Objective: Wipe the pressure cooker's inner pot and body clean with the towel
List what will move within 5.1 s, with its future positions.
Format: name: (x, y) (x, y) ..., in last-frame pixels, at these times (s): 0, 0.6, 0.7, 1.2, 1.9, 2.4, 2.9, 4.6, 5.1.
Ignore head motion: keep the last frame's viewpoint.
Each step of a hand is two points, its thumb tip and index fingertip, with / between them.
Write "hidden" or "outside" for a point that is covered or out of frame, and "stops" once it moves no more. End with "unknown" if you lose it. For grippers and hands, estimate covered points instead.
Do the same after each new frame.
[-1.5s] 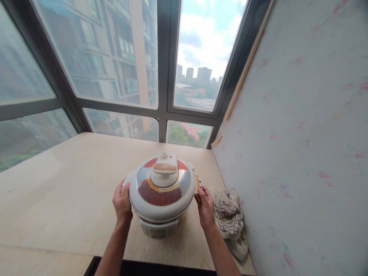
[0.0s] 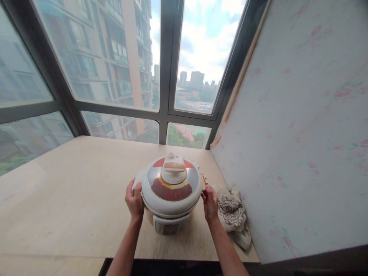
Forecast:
cream pressure cooker body: (170, 215) (173, 216) (172, 217) (170, 216) (170, 217) (171, 217) (171, 215) (170, 193) (169, 189)
round white and red cooker lid: (171, 182) (172, 182) (172, 182) (172, 182) (170, 183) (170, 183) (170, 182) (199, 150) (197, 162)
left hand: (138, 182)/(136, 179) (138, 182)/(136, 179) (138, 183)/(135, 179) (137, 182)/(137, 180) (138, 182)/(136, 179) (139, 182)/(138, 182) (139, 183)/(140, 186) (138, 184)/(139, 190) (137, 186)/(138, 191)
right hand: (207, 186)/(205, 189) (207, 186)/(205, 188) (207, 186)/(205, 188) (204, 170)/(205, 162) (162, 172)/(163, 164) (163, 167)/(167, 163) (162, 166)/(167, 163) (198, 138)/(201, 139) (194, 151)/(197, 151)

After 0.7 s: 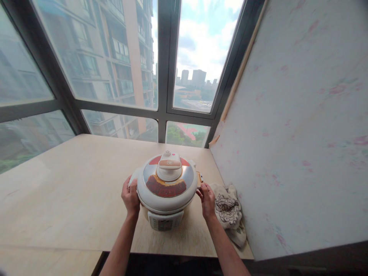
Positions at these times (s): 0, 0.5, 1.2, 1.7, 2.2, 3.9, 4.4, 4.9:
cream pressure cooker body: (167, 213) (167, 209) (170, 204) (173, 201) (172, 190) (158, 167) (158, 161) (158, 161)
round white and red cooker lid: (167, 179) (167, 179) (166, 180) (166, 180) (166, 180) (198, 148) (196, 161) (195, 164)
left hand: (134, 180)/(133, 176) (134, 179)/(134, 177) (134, 179)/(133, 176) (135, 179)/(135, 179) (135, 180)/(137, 183) (134, 181)/(136, 187) stops
right hand: (203, 184)/(201, 185) (199, 168)/(201, 160) (158, 169)/(159, 162) (158, 165)/(163, 161) (158, 164)/(163, 160) (196, 136)/(199, 138) (193, 150)/(195, 149) (192, 153)/(194, 152)

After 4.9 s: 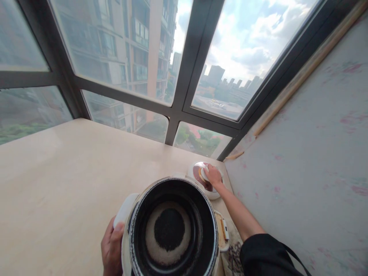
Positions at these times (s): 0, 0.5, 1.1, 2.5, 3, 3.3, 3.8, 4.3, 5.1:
cream pressure cooker body: (171, 238) (171, 244) (167, 273) outside stops
black inner pot: (173, 228) (173, 228) (173, 228) (173, 228) (106, 222) (97, 224) (183, 227) (222, 270) (197, 259)
left hand: (123, 220)/(123, 219) (125, 220)/(125, 218) (122, 226)/(123, 231) (30, 233)/(46, 217) (38, 242)/(47, 225) unknown
right hand: (205, 168)/(208, 166) (205, 170)/(207, 168) (223, 192)/(209, 188) (158, 207)/(157, 196) (142, 211)/(152, 219) (142, 222)/(146, 216) outside/(268, 225) outside outside/(241, 262)

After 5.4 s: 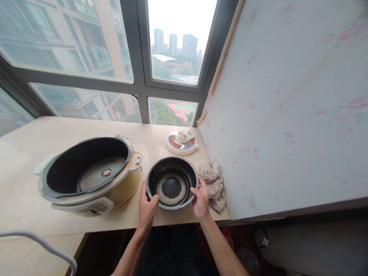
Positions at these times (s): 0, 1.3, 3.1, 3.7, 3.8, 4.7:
beige patterned towel: (212, 183) (217, 206) hidden (160, 183) (158, 182) (154, 199)
left hand: (158, 193)/(148, 178) (156, 191)/(152, 179) (154, 182)/(152, 175) (152, 186)/(154, 173) (152, 187)/(155, 174) (153, 182)/(153, 175)
right hand: (191, 187)/(197, 175) (217, 189)/(215, 186) unknown

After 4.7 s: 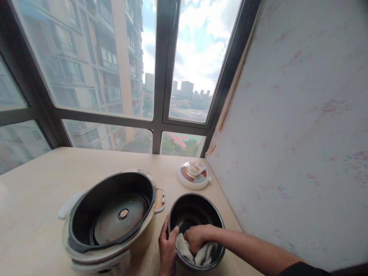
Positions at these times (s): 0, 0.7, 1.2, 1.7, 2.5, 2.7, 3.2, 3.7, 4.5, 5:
beige patterned towel: (194, 251) (192, 246) (204, 238) (194, 244) (200, 235) (200, 236) (195, 242) (197, 234) (206, 216) (242, 252)
left hand: (176, 226)/(173, 216) (174, 223)/(171, 218) (180, 228)/(175, 217) (181, 229)/(176, 216) (180, 230)/(173, 215) (180, 230)/(173, 215) (179, 231)/(174, 217) (180, 230)/(176, 218) (180, 230)/(177, 218) (178, 230)/(179, 220)
right hand: (194, 255)/(186, 247) (193, 256)/(176, 235) (208, 236)/(196, 219) (187, 241)/(181, 227) (200, 233)/(196, 224) (198, 230)/(195, 224) (186, 232)/(185, 225) (195, 233)/(188, 218) (209, 213)/(204, 193) (241, 243)/(239, 226)

